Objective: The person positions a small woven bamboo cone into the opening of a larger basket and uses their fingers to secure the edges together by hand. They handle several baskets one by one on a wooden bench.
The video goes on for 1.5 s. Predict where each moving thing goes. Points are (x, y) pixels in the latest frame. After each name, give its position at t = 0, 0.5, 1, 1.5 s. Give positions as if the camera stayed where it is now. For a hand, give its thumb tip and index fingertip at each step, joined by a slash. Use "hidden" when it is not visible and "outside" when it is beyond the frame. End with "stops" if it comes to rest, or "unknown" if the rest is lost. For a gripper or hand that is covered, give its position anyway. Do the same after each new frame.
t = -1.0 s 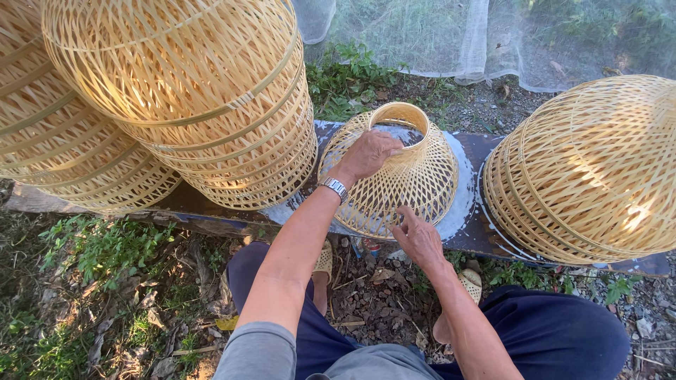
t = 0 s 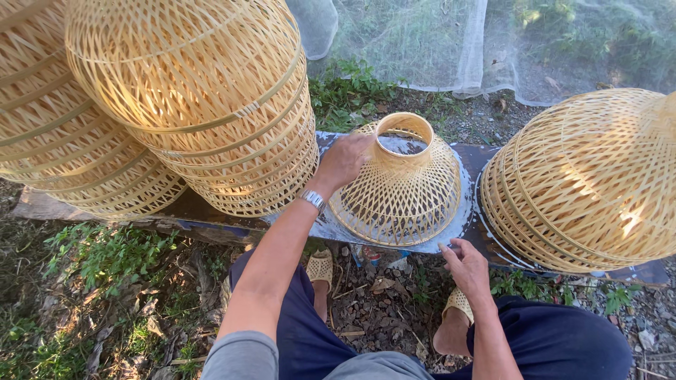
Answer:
small woven bamboo cone: (396, 182) (396, 184) (395, 185) (438, 142)
left hand: (367, 159)/(373, 136) (347, 197)/(344, 179) (334, 192)/(332, 178) (327, 201)/(321, 189)
right hand: (442, 248)/(451, 241) (429, 220)/(438, 206) (417, 170)/(420, 155) (472, 115)/(475, 118)

